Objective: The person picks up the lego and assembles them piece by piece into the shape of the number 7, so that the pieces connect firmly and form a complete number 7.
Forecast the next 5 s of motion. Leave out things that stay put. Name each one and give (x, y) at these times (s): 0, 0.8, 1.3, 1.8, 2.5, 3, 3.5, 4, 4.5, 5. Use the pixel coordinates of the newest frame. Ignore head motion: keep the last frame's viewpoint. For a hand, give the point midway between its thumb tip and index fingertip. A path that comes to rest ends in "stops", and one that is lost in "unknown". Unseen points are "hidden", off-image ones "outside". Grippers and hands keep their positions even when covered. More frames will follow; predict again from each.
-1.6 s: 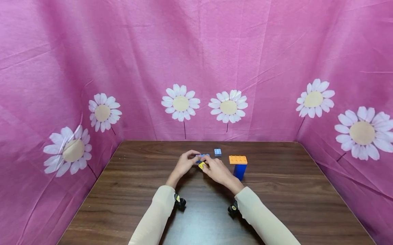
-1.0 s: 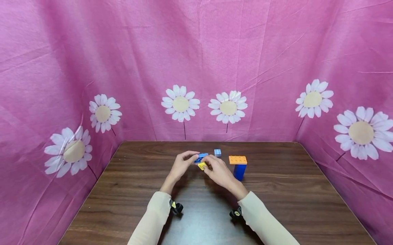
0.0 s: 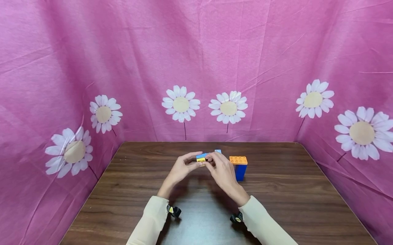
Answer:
long sky-blue lego brick: (203, 156) (204, 157) (205, 158) (205, 158) (206, 159) (205, 158) (205, 158) (206, 157) (207, 159) (212, 157)
small yellow lego plate: (201, 160) (200, 160) (201, 161) (201, 161) (200, 163) (201, 163) (202, 164) (203, 164) (204, 165) (211, 164)
left hand: (206, 160) (204, 159) (205, 161) (206, 161) (205, 156) (207, 158) (207, 158) (209, 158) (212, 159) (218, 157)
right hand: (208, 162) (206, 158) (207, 161) (208, 161) (208, 162) (211, 160) (232, 159) (244, 161) (243, 162) (237, 163)

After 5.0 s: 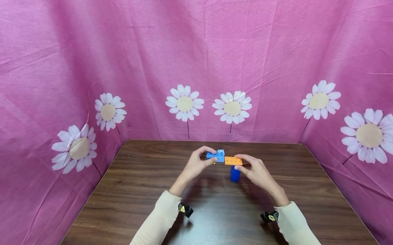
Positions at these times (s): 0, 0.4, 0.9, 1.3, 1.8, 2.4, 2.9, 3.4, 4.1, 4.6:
long sky-blue lego brick: (216, 157) (220, 155) (225, 157) stops
left hand: (221, 157) (226, 156) (231, 158) (231, 157) (234, 155) (236, 157) stops

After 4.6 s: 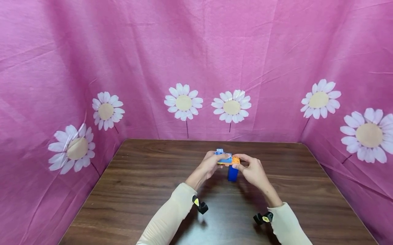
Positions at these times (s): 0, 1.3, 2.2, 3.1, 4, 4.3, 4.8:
long sky-blue lego brick: (223, 158) (221, 157) (208, 156) stops
dark blue lego column with orange plate: (233, 169) (232, 169) (220, 168) stops
left hand: (235, 157) (230, 158) (217, 158) stops
right hand: (239, 162) (235, 162) (230, 154) (226, 156) (226, 158) (227, 157) (228, 155)

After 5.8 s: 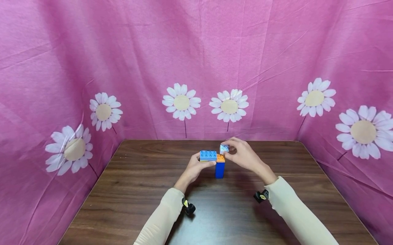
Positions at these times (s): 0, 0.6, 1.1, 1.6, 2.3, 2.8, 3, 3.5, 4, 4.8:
small pale blue square lego brick: (225, 149) (220, 152) (219, 155) stops
right hand: (227, 150) (223, 154) (222, 157) stops

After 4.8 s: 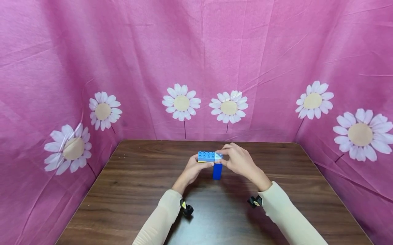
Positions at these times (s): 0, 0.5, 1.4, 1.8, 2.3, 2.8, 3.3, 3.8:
small yellow lego plate: (201, 162) (202, 162) (202, 162) (203, 162) (204, 162) (205, 156) stops
left hand: (217, 161) (217, 160) (217, 160) (208, 157) (205, 157) (207, 152) stops
right hand: (221, 159) (221, 159) (222, 167) (222, 167) (223, 168) (225, 166) (228, 164) (227, 162)

